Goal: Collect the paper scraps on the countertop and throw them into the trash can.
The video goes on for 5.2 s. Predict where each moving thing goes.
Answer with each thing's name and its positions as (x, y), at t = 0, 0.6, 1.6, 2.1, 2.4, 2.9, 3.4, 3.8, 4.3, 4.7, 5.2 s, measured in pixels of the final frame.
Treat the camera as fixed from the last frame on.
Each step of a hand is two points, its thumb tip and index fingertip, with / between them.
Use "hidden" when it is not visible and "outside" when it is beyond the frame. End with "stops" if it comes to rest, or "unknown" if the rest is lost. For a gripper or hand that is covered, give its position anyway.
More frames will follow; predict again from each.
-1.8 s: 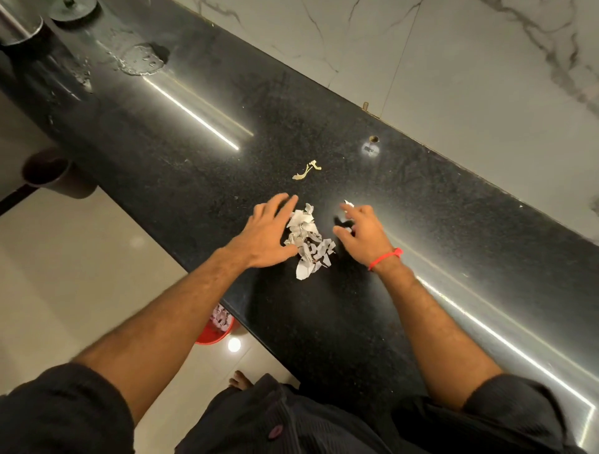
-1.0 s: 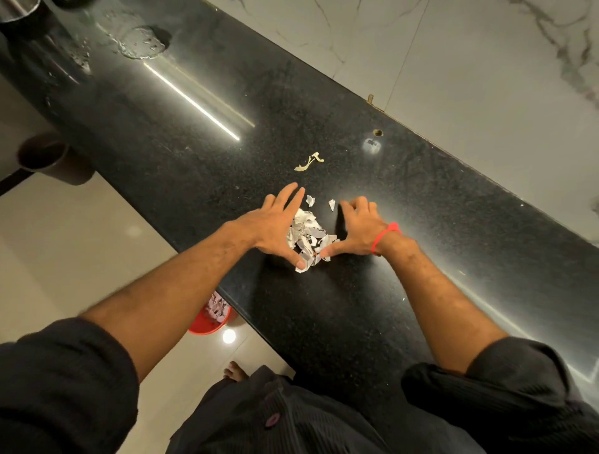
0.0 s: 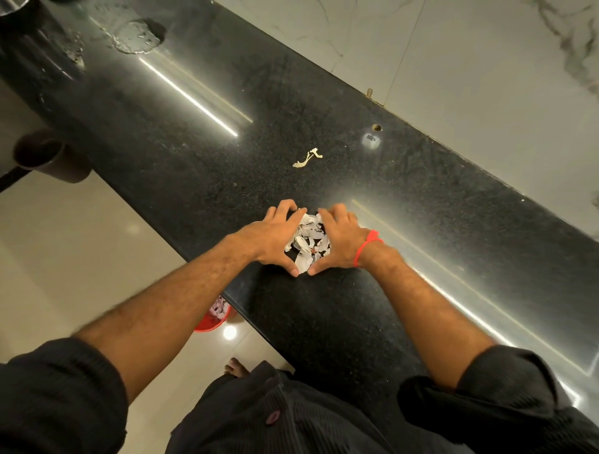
pile of torn white paper scraps: (309, 242) (310, 225) (173, 267) (189, 301) (214, 304) stops
small bunch of white paper bits: hidden (311, 242) (311, 242) (311, 242) (311, 242) (311, 242) (311, 242) (311, 242) (311, 242) (316, 242) (310, 228)
left hand: (296, 275)/(303, 207) (300, 234)/(298, 226) (138, 288)/(140, 280) (155, 313)/(159, 310) (188, 312)/(193, 308) (193, 321)/(192, 317) (167, 325)/(166, 317) (137, 317)/(143, 309) (194, 279)/(199, 268) (255, 260)/(262, 242) (263, 264)/(269, 234)
right hand: (309, 273)/(321, 212) (303, 231)/(309, 224) (149, 281)/(145, 274) (165, 308)/(161, 303) (194, 309)/(194, 303) (211, 305)/(210, 303) (184, 314)/(179, 312) (150, 310)/(139, 309) (265, 267)/(264, 254) (315, 260)/(322, 250) (325, 235)/(322, 224)

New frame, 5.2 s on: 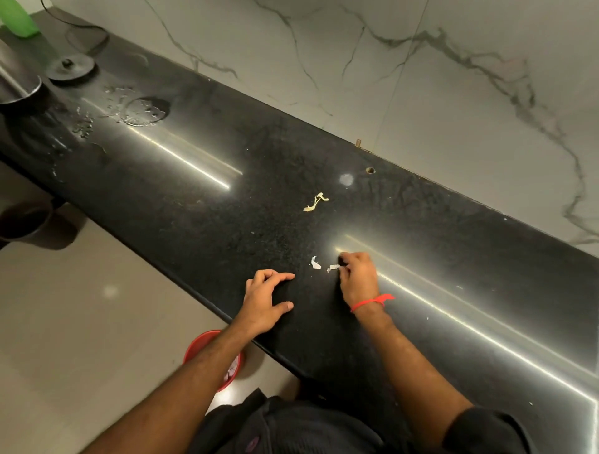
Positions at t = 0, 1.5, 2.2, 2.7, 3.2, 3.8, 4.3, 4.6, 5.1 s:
twisted cream paper strip: (315, 202) (315, 202) (276, 293) (276, 298) (258, 311) (239, 339) (218, 345) (232, 344) (222, 359)
small bunch of white paper bits: (325, 266) (307, 275) (307, 275) (307, 275) (286, 304) (262, 338) (263, 339) (263, 340) (250, 364)
left hand: (290, 306)/(292, 276) (289, 306)/(286, 285) (225, 323)/(237, 317) (218, 350)/(225, 328) (226, 346)/(229, 324) (230, 346)/(231, 324) (227, 356)/(223, 332) (232, 345)/(233, 323) (226, 367)/(231, 348)
right hand: (344, 270)/(339, 260) (329, 278)/(337, 256) (288, 297)/(278, 285) (303, 291)/(301, 273) (261, 329)/(259, 298) (294, 294)/(290, 272) (232, 376)/(221, 349) (282, 303)/(278, 281) (234, 375)/(223, 356)

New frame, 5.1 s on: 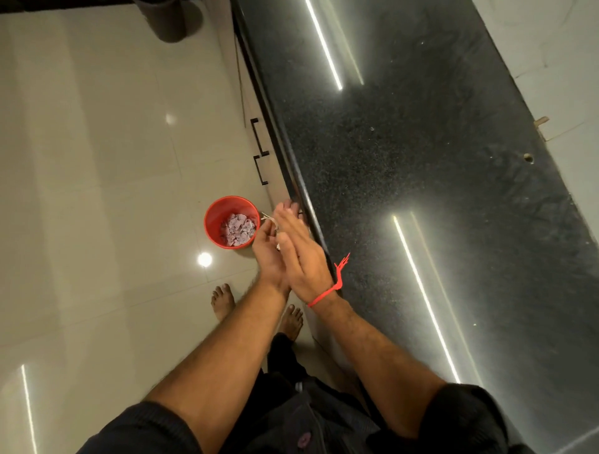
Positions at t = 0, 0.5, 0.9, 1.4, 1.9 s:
twisted cream paper strip: (269, 218) (223, 235) (224, 227) hidden hidden
small bunch of white paper bits: (271, 245) (246, 256) (240, 246) hidden hidden
left hand: (272, 225)/(281, 215) (219, 229)/(232, 216) (217, 219)/(225, 212) (202, 217)/(230, 215) (232, 217)/(244, 214)
right hand: (285, 233)/(281, 212) (242, 228)/(237, 219) (228, 212)/(225, 213) (230, 220)/(227, 218) (244, 207)/(238, 211)

